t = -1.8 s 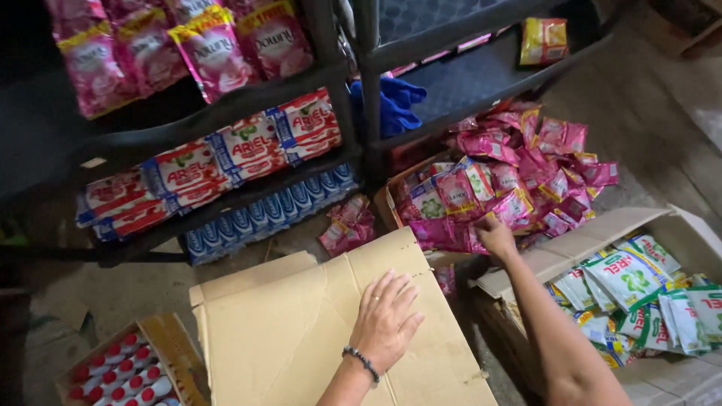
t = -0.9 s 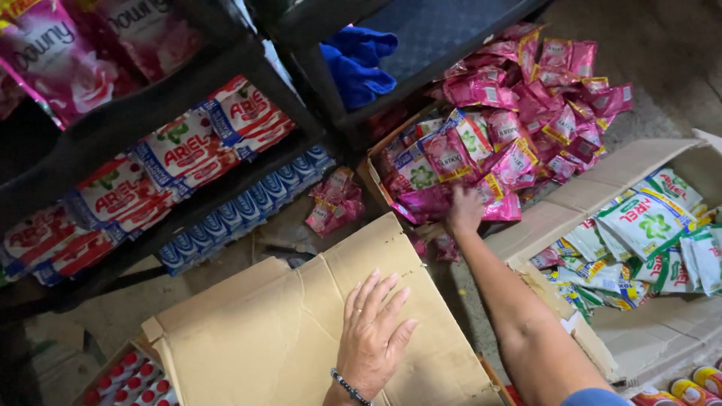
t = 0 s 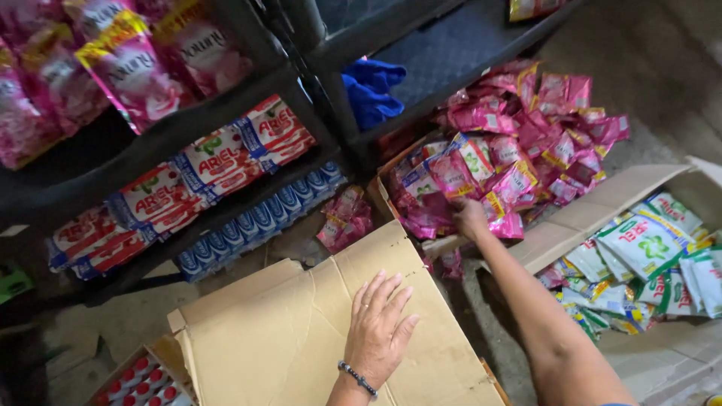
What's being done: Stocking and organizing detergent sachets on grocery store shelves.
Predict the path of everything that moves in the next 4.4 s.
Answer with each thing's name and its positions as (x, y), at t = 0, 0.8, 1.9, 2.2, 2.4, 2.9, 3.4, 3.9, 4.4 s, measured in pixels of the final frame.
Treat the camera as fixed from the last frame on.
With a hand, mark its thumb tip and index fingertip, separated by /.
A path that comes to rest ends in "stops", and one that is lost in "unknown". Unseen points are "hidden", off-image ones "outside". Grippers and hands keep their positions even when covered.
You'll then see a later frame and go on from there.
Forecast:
folded pink Downy sachet pack: (438, 214) (332, 316) (324, 340) (329, 381) outside (348, 367) (319, 361) (319, 395) outside
left hand: (417, 317)/(409, 291) (300, 306)/(343, 278) (278, 324)/(336, 299) (336, 382)/(334, 346) (357, 393)/(364, 351) (251, 363)/(312, 351) (251, 377)/(297, 336) (259, 382)/(297, 349) (276, 395)/(308, 367)
right hand: (453, 204)/(448, 198) (363, 379)/(356, 362) outside outside/(312, 397) outside/(304, 378) (354, 333)/(360, 335) (350, 351)/(359, 361) outside/(330, 394) outside

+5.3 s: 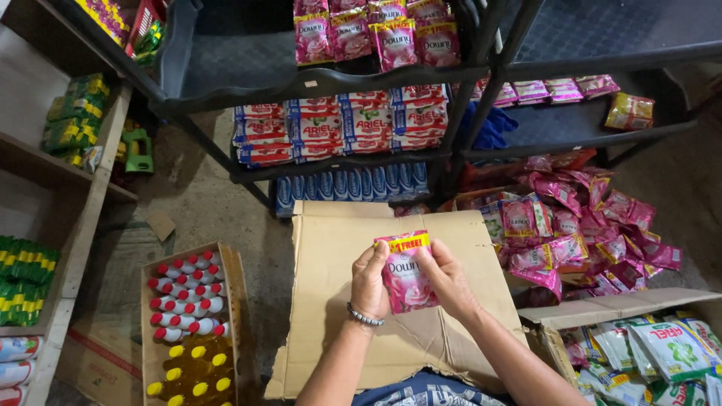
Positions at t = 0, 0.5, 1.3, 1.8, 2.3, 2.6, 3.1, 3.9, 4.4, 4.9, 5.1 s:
folded pink Downy sachet pack: (407, 272) (403, 264) (413, 225) (400, 215) (400, 214) (400, 208) (376, 145) (358, 40) (361, 50) (358, 46) (358, 42)
left hand: (382, 242)/(391, 252) (377, 231)/(389, 238) (392, 248)/(405, 249) (382, 239)/(391, 235) (386, 241)/(386, 228) (384, 235)/(384, 228) (371, 171)/(368, 170) (334, 48)/(337, 48) (340, 66)/(332, 53) (337, 53)/(344, 53) (336, 44)/(339, 39)
right hand: (416, 248)/(408, 252) (413, 243)/(406, 249) (429, 207)/(420, 206) (423, 225)/(416, 214) (421, 224)/(415, 214) (418, 218)/(413, 212) (393, 158)/(391, 149) (369, 47)/(379, 30) (383, 54)/(382, 54) (360, 55)/(369, 66) (357, 52)/(365, 59)

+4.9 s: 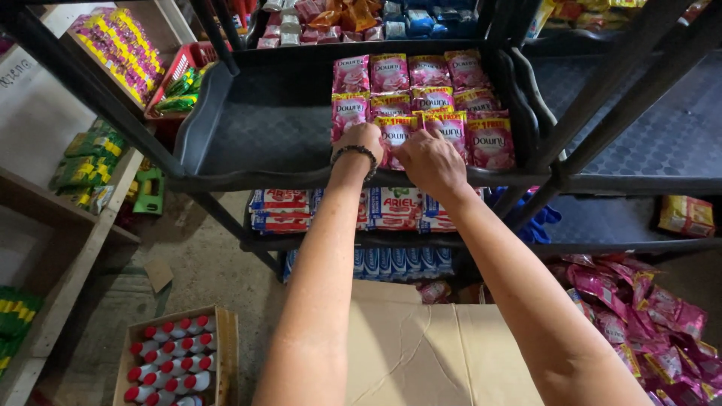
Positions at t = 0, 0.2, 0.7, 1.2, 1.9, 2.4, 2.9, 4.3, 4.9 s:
long pink Downy sachet strip: hidden hidden hidden hidden (568, 370) (568, 370) (564, 361) (707, 337) outside
left hand: (372, 144)/(379, 142) (373, 136)/(376, 130) (412, 296)/(405, 284) outside outside outside outside outside outside
right hand: (398, 151)/(406, 161) (396, 149)/(403, 154) (439, 284)/(446, 289) (427, 320)/(428, 315) (540, 369)/(533, 362) (556, 405)/(557, 403) (561, 364)/(553, 359) outside outside

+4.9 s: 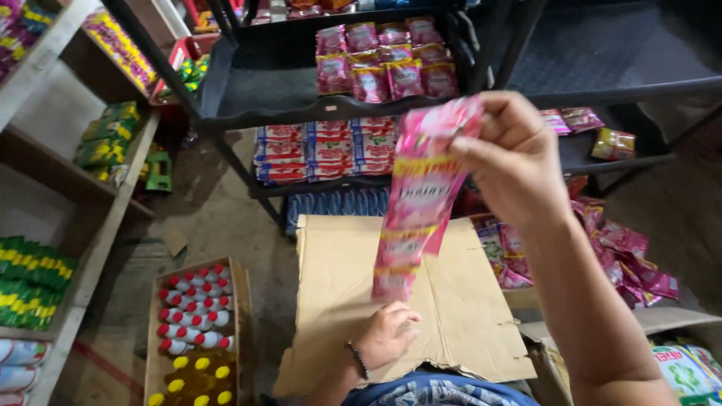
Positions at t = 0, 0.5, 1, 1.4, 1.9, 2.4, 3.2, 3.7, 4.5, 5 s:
long pink Downy sachet strip: (420, 197) (410, 220) (408, 233) (415, 234) (413, 237) (403, 237) (395, 225) (404, 231) (400, 227) (393, 221)
left hand: (416, 334)/(418, 323) (410, 353)/(414, 340) (385, 235)/(375, 218) (400, 241)/(395, 226) (403, 239)/(398, 227) (387, 225)/(359, 203) (389, 230)/(394, 246) (378, 194)/(388, 191) (377, 189)/(387, 194) (359, 147)/(375, 161)
right hand: (462, 144)/(468, 108) (445, 183)/(445, 149) (443, 207)/(443, 183) (450, 233)/(447, 200) (448, 222)/(444, 199) (430, 201)/(429, 193) (406, 167)/(407, 161) (408, 184)/(410, 176) (415, 220)/(400, 239) (417, 221)/(390, 225)

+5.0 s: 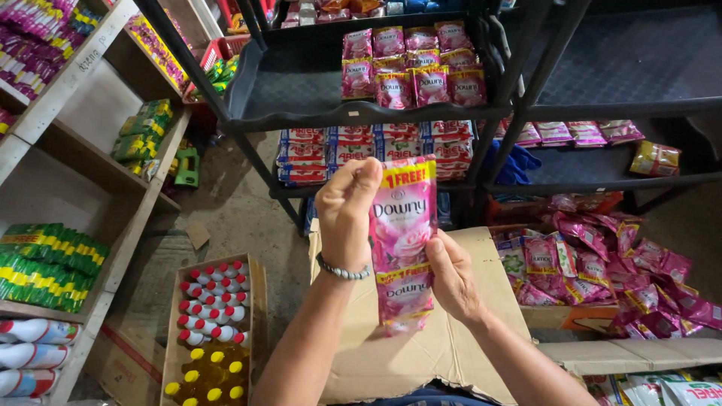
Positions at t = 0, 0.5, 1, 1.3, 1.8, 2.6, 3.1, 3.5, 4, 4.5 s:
long pink Downy sachet strip: (404, 239) (416, 212) (409, 223) (405, 244) (392, 254) (402, 239) (417, 222) (413, 221) (414, 231) (397, 262)
blue cloth: (512, 164) (512, 164) (512, 164) (512, 164) (512, 164) (512, 164) (512, 164) (513, 158) (554, 147) (467, 262)
left hand: (372, 166)/(387, 179) (402, 229)/(429, 237) (400, 244)/(417, 250) (400, 229)/(419, 243) (365, 214)/(383, 237) (369, 226)/(409, 206) (388, 210)/(423, 200) (385, 209)/(421, 204) (385, 214)/(427, 208) (362, 232)/(412, 228)
right hand: (429, 240)/(402, 243) (445, 207)/(428, 226) (436, 205)/(419, 218) (432, 210)/(413, 222) (414, 251)/(400, 249) (492, 202)/(483, 207) (514, 182)/(516, 181) (502, 180)/(515, 167) (596, 146)/(583, 131) (481, 238)/(458, 216)

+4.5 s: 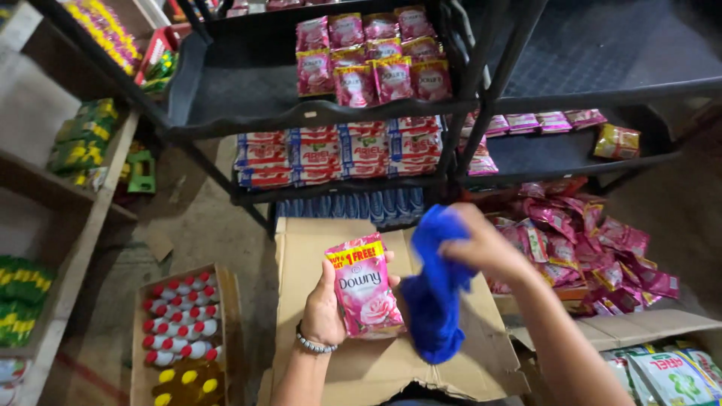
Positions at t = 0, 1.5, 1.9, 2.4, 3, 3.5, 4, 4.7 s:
long pink Downy sachet strip: (364, 288) (351, 277) (389, 318) (348, 253) (348, 245) (381, 297) (375, 285) (352, 226)
blue cloth: (437, 282) (438, 293) (358, 262) (379, 336) (461, 267) (431, 337) (436, 324) (367, 288)
left hand: (325, 260)/(379, 248) (300, 241)/(356, 227) (330, 236)/(376, 230) (298, 228)/(348, 203) (292, 220)/(349, 191) (317, 214)/(387, 220) (334, 246)/(389, 240) (316, 233)/(380, 224)
right hand: (451, 251)/(427, 227) (432, 293)/(426, 271) (354, 313)/(344, 263) (395, 351)/(379, 342) (477, 285)/(473, 225) (412, 326)/(398, 316) (421, 309)/(413, 298) (362, 327)/(350, 286)

